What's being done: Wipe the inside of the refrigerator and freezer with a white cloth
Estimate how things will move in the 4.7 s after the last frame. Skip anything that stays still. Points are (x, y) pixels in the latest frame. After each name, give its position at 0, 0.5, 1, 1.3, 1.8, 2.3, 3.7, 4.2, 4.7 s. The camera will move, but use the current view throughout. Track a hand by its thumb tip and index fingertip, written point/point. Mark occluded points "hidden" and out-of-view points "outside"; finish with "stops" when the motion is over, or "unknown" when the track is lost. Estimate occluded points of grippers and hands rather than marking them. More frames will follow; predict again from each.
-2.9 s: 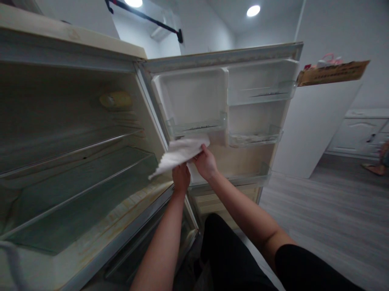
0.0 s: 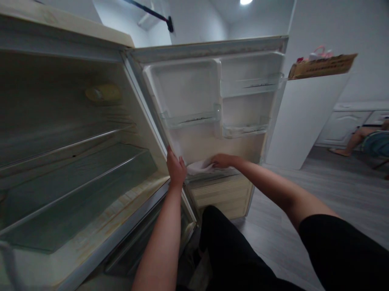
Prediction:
white cloth: (199, 167) (203, 171) (213, 171) (206, 174) (181, 187) hidden (200, 177) (225, 171) (249, 166)
right hand: (216, 167)/(215, 165) (213, 174)/(213, 172) (223, 172)/(222, 174) (186, 189)/(184, 187) (194, 194)/(195, 188) unknown

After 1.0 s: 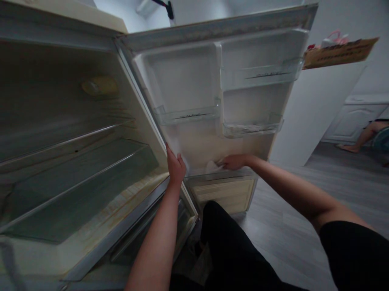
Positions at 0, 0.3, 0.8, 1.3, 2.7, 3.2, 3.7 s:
white cloth: (213, 167) (206, 170) (181, 183) hidden (200, 173) (226, 167) (251, 162)
white refrigerator door with clear shelves: (218, 107) (218, 104) (219, 105) (219, 105) (211, 104) stops
right hand: (224, 168)/(222, 170) (185, 184)/(183, 183) (194, 190)/(195, 184) unknown

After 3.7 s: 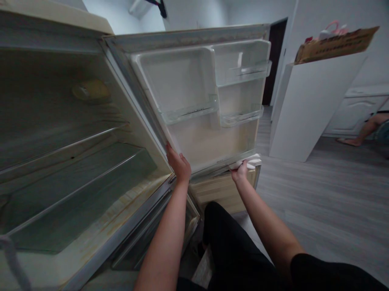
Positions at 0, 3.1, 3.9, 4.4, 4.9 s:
white cloth: (250, 162) hidden (169, 267) outside outside
white refrigerator door with clear shelves: (204, 105) hidden (85, 134) (71, 130) (62, 142)

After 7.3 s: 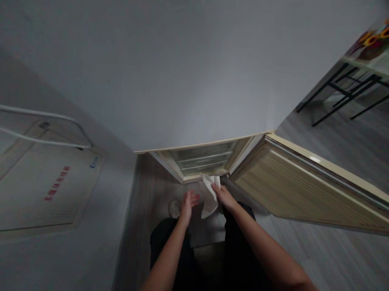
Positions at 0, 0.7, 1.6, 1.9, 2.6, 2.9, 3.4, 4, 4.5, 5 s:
white cloth: (209, 195) (215, 170) (225, 175) (223, 174) (221, 173) (223, 170) (224, 171) (232, 178) (230, 181) (221, 193)
right hand: (212, 186)/(209, 191) (216, 173)/(214, 171) (224, 175)/(220, 177) (226, 174)/(221, 178) (220, 175)/(219, 175) (221, 175)/(219, 177) (236, 172)/(233, 173) (228, 172)/(228, 174) (229, 174)/(227, 175) (223, 192)/(222, 192)

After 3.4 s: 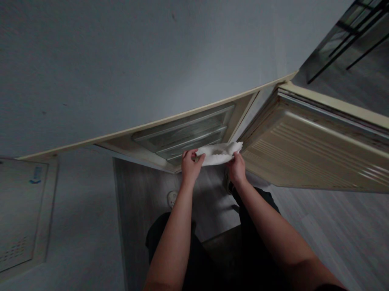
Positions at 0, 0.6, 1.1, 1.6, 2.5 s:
white cloth: (218, 154) (230, 160) (227, 163) (218, 178) (220, 178)
left hand: (203, 155)/(199, 152) (215, 162)/(213, 159) (214, 152)/(209, 145) (188, 143)/(190, 140) (184, 139)/(177, 136)
right hand: (234, 152)/(230, 153) (224, 154)/(224, 157) (224, 155)/(222, 156) (220, 176)/(219, 177) (220, 177)/(219, 176)

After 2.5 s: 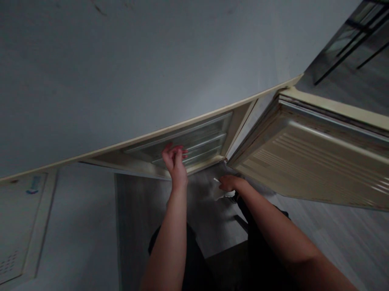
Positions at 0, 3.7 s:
white cloth: (221, 188) (163, 159)
white ribbed freezer drawer: (179, 137) (198, 165)
left hand: (179, 150)/(172, 146) (218, 228)/(215, 214)
right hand: (221, 187)/(220, 186) (162, 176)/(162, 161)

